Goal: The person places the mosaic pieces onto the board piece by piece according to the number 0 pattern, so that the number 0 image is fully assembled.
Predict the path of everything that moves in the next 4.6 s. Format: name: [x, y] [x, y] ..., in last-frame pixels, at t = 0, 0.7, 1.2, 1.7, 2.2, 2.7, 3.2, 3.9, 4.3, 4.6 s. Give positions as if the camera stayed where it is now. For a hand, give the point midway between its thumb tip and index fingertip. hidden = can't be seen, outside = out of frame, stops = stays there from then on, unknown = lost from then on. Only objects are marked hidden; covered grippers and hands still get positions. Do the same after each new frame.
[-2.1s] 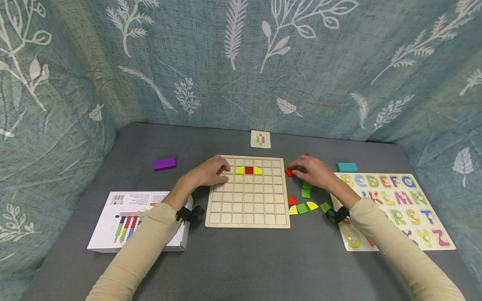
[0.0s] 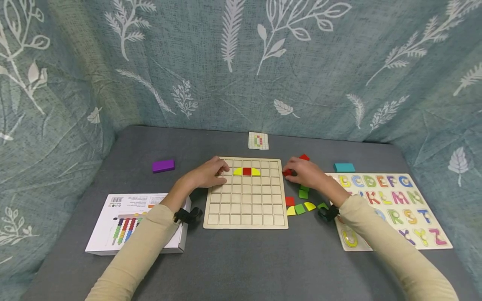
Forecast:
red square tile: [287, 172] [280, 172] [260, 177] [255, 177] stops
right hand: [273, 176] [265, 175] [246, 179] [242, 180] [243, 181] [243, 181] [244, 181] [248, 188] [260, 183] [267, 171]

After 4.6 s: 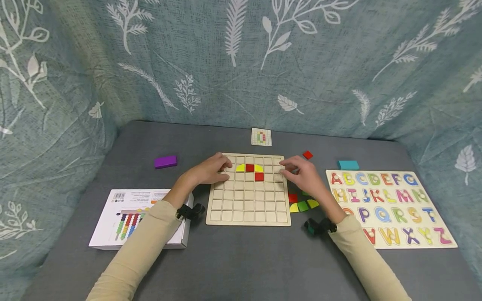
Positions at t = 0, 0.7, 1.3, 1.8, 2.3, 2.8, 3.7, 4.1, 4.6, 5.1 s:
right hand: [270, 168] [290, 151] [291, 155] stops

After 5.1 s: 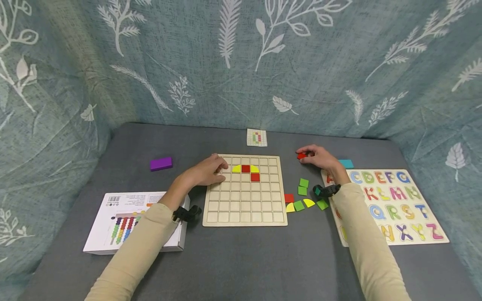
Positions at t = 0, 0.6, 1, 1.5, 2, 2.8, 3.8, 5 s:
red square tile: [301, 156] [301, 155] [267, 171] [256, 187] stops
right hand: [287, 156] [286, 156] [255, 173] [244, 190] [243, 189] [244, 186] [278, 195] [277, 194]

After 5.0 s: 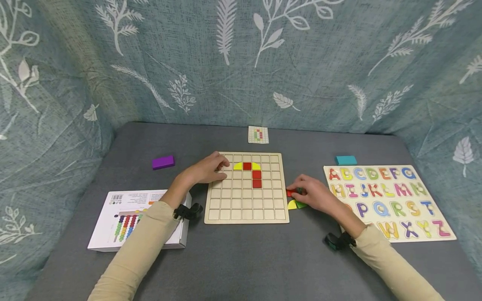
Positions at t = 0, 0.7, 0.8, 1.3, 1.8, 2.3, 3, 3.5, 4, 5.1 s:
red square tile: [290, 193] [292, 194] [292, 194] [291, 191] [284, 188] [266, 192] [258, 194] stops
right hand: [278, 191] [279, 193] [279, 193] [277, 190] [269, 189] [253, 193] [246, 196] [247, 195] [246, 195] [289, 198]

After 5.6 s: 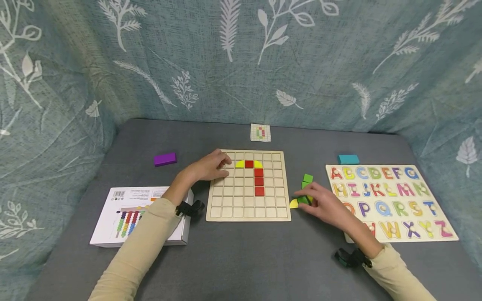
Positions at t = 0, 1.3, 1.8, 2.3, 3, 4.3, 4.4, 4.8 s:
yellow quarter-circle tile: [294, 204] [294, 205] [301, 192] [300, 187] [300, 187] [284, 189] [282, 189] [269, 193]
right hand: [285, 199] [282, 204] [287, 192] [287, 188] [286, 189] [270, 191] [268, 191] [256, 195]

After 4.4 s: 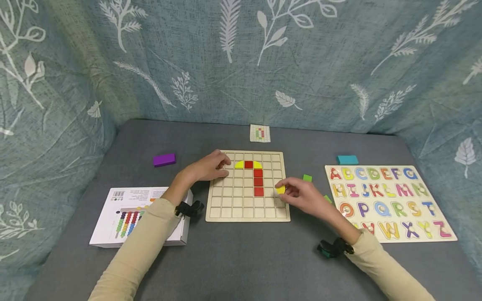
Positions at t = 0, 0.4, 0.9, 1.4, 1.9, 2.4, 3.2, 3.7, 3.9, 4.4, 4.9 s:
yellow quarter-circle tile: [281, 190] [268, 194] [261, 196] [258, 200] stops
right hand: [267, 192] [256, 196] [249, 199] [246, 201] [247, 201] [246, 200] [246, 201] [247, 203] [247, 204] [282, 199] [312, 196]

